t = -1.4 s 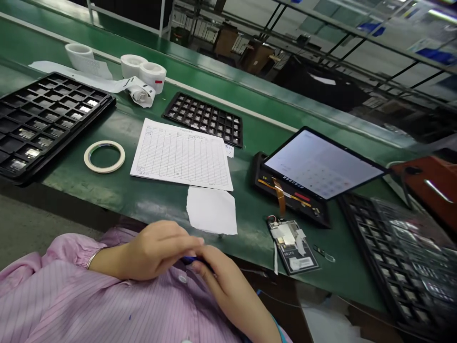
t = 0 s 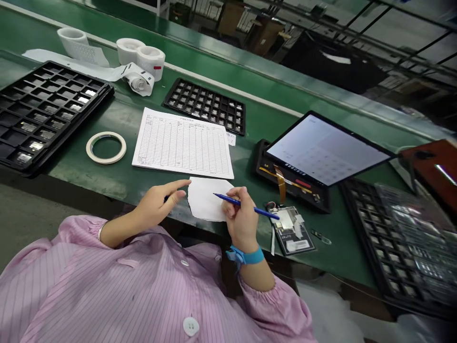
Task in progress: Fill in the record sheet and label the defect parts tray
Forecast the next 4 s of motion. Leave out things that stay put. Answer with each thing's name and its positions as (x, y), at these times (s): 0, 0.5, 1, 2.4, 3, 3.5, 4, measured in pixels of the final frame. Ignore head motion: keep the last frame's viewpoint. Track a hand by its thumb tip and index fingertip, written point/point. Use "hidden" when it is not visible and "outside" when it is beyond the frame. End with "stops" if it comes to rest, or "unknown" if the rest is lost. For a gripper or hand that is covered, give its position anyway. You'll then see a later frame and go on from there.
blue ballpoint pen: (246, 206) (275, 204) (284, 230) (239, 186) (226, 190) stops
blue pen cap: (166, 199) (198, 223) hidden hidden hidden hidden hidden
left hand: (184, 193)/(189, 183) (223, 230)/(222, 207) (256, 261)/(247, 238) (197, 211)/(194, 191) (195, 214)/(194, 198) stops
right hand: (244, 187)/(230, 196) (292, 180)/(259, 191) (296, 196)/(269, 193) (222, 170)/(222, 185) (202, 178)/(210, 187) (209, 176)/(214, 191) (208, 177)/(213, 191)

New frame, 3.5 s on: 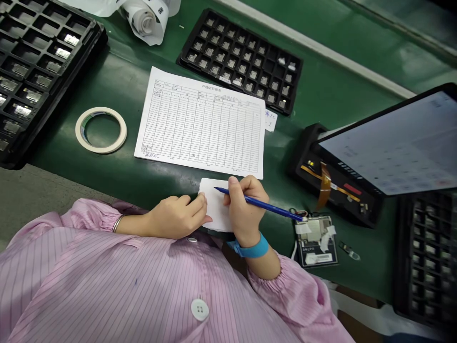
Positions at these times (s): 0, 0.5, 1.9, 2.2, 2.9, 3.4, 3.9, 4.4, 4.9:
right hand: (230, 178)/(234, 197) (229, 179)/(233, 197) (239, 177)/(238, 193) (239, 176)/(240, 192) (236, 178)/(238, 193) (228, 180)/(233, 198) (226, 181)/(229, 197) (228, 182)/(233, 203) (237, 179)/(240, 198)

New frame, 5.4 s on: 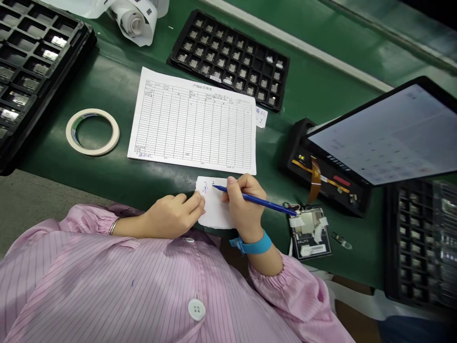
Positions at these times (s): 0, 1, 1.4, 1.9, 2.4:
blue ballpoint pen: (255, 200) (276, 202) (266, 201) (262, 203) (262, 203)
left hand: (200, 211)/(202, 198) (203, 216)/(205, 202) (206, 217)/(212, 209) (206, 219)/(210, 210) (210, 222)/(210, 210)
right hand: (231, 178)/(235, 197) (253, 180)/(256, 200) (249, 177)/(245, 191) (236, 179)/(240, 199) (236, 181)/(241, 202)

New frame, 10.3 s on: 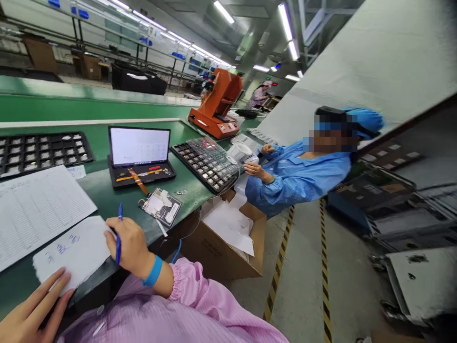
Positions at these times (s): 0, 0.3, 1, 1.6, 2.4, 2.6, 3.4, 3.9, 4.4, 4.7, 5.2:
blue ballpoint pen: (119, 234) (121, 228) (109, 219) (99, 198) (95, 194) (84, 223) (85, 229) (85, 232) (84, 234) (86, 238) (90, 233)
small white paper slip: hidden (80, 245) (82, 246) (70, 235) (70, 238) stops
right hand: (109, 231)/(108, 223) (107, 232)/(104, 221) (93, 231)/(100, 214) (86, 207)/(87, 193) (81, 206)/(82, 197) (77, 210)/(68, 216) (52, 237)/(73, 240) (56, 237)/(73, 244) (56, 239)/(71, 246) (58, 241)/(74, 248) (64, 238)/(78, 247)

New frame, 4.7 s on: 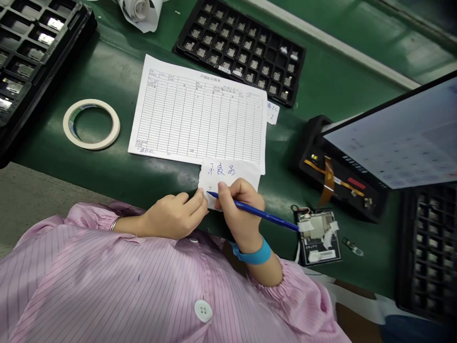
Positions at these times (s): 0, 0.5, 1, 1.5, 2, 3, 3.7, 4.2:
blue ballpoint pen: (253, 211) (258, 210) (268, 206) (264, 209) (279, 209) (271, 211) (274, 210) (285, 213)
left hand: (199, 210)/(203, 198) (200, 210)/(204, 198) (208, 228)/(211, 207) (209, 230)/(207, 209) (207, 229)/(208, 209) (214, 240)/(219, 211) (215, 240)/(217, 213) (214, 238)/(216, 215)
right hand: (222, 183)/(230, 203) (226, 184)/(234, 206) (237, 180)/(242, 201) (233, 183)/(238, 201) (244, 183)/(249, 204) (238, 186)/(245, 207) (242, 186)/(248, 207) (253, 185)/(257, 206)

